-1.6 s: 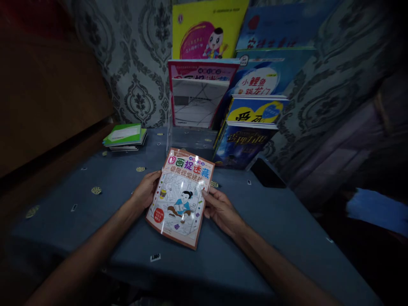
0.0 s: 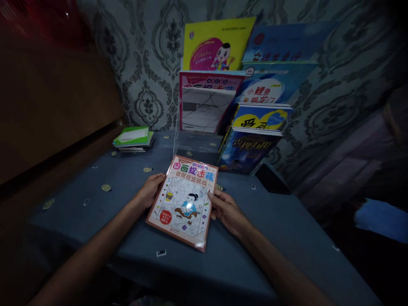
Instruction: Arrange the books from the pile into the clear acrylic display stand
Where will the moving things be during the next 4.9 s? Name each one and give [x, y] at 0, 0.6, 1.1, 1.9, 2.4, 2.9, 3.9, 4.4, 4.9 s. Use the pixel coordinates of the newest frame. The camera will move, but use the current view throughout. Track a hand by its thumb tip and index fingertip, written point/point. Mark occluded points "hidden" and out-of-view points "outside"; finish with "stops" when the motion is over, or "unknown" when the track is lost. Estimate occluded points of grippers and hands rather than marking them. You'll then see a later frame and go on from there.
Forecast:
brown-bordered picture puzzle book: [183, 201] [185, 211] [183, 208] [192, 198] [186, 208] [177, 193] [172, 218] [160, 210] [154, 204]
right hand: [206, 195]/[200, 193] [200, 202]/[201, 189] [203, 200]/[204, 186] [212, 195]/[211, 180] [212, 194]/[208, 189] unknown

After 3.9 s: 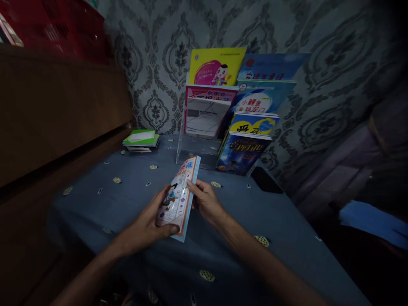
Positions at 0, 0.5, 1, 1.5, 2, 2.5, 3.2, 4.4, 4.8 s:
brown-bordered picture puzzle book: [178, 198] [169, 192] [163, 188] [167, 190] [183, 201] [185, 195] [186, 194] [191, 177] [191, 176]
left hand: [180, 230]/[172, 186] [171, 209]/[165, 179] [163, 201]/[160, 176] [170, 207]/[164, 178] [175, 209]/[169, 187] [162, 179]/[164, 181] [185, 182]/[179, 173] unknown
right hand: [186, 181]/[183, 187] [174, 180]/[170, 179] [170, 180]/[164, 178] [174, 178]/[169, 179] [191, 190]/[187, 183] [202, 191]/[196, 182] [201, 188]/[194, 175] [209, 182]/[205, 174] [207, 183]/[204, 171]

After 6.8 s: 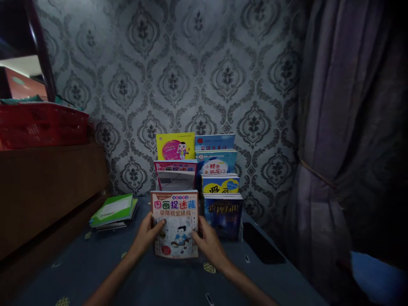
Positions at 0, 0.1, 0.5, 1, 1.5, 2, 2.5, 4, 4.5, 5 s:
brown-bordered picture puzzle book: [175, 224] [175, 217] [176, 165] [175, 168] [174, 170] [175, 177] stops
left hand: [166, 219]/[163, 214] [165, 212]/[163, 208] [167, 167]/[162, 162] [166, 168]/[161, 163] [166, 171]/[162, 168] [166, 176]/[160, 174] [162, 168]/[162, 170] [160, 169]/[161, 169] [159, 165]/[160, 166] [159, 165]/[160, 167]
right hand: [193, 232]/[189, 222] [193, 225]/[189, 216] [191, 174]/[192, 169] [192, 175]/[191, 172] [191, 176]/[187, 168] [192, 177]/[190, 160] [192, 179]/[189, 163] [183, 160]/[178, 151] [184, 157]/[183, 156] [182, 156]/[182, 153]

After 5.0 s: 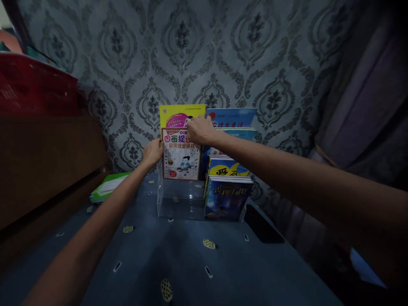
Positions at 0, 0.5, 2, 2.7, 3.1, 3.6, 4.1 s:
green picture puzzle book: [110, 186] [110, 186] [113, 185] [111, 194] [111, 218] [122, 268] [149, 268]
left hand: [162, 142]/[162, 145] [161, 145]/[161, 148] [112, 196]/[121, 187] [112, 207]/[120, 199] [103, 246]/[118, 230] outside/[121, 293] [116, 274]/[131, 262]
right hand: [189, 132]/[189, 128] [190, 135]/[190, 131] [180, 251]/[171, 243] [181, 252]/[173, 245] [180, 253]/[172, 247] [177, 256]/[168, 249] [174, 264]/[170, 260]

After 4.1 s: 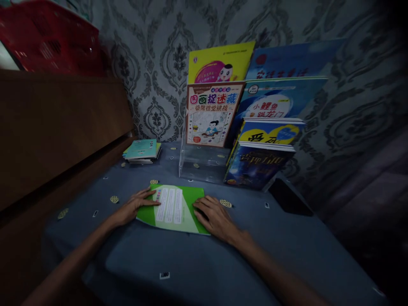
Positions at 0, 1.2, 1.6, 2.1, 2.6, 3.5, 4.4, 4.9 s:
green picture puzzle book: [174, 208] [190, 193] [191, 192] [190, 191] [189, 193] [187, 193] [171, 217] [169, 219]
left hand: [149, 208]/[159, 204] [178, 186]/[181, 181] [175, 185]/[178, 180] [200, 214]/[213, 214] [178, 213]/[190, 210] [161, 207]/[167, 198] [156, 196]/[148, 195] [152, 198]/[151, 187]
right hand: [195, 211]/[191, 208] [201, 193]/[200, 183] [209, 195]/[207, 184] [208, 195]/[208, 185] [208, 195]/[207, 185] [208, 196]/[206, 187] [194, 228]/[185, 219] [192, 233]/[182, 220]

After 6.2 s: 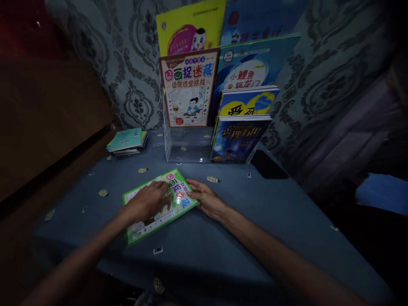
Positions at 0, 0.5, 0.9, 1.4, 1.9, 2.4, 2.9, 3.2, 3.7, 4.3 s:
green picture puzzle book: [161, 204] [167, 202] [178, 205] [165, 207] [164, 212] [155, 212] [153, 209] [157, 209] [167, 210] [171, 210]
right hand: [184, 193]/[183, 181] [193, 179]/[192, 177] [193, 175]/[192, 173] [187, 184]/[185, 183] [188, 188]/[187, 187] [193, 181]/[193, 182] [198, 184]/[196, 182] [196, 187]/[194, 182] [195, 180]/[193, 173] [185, 185]/[178, 178]

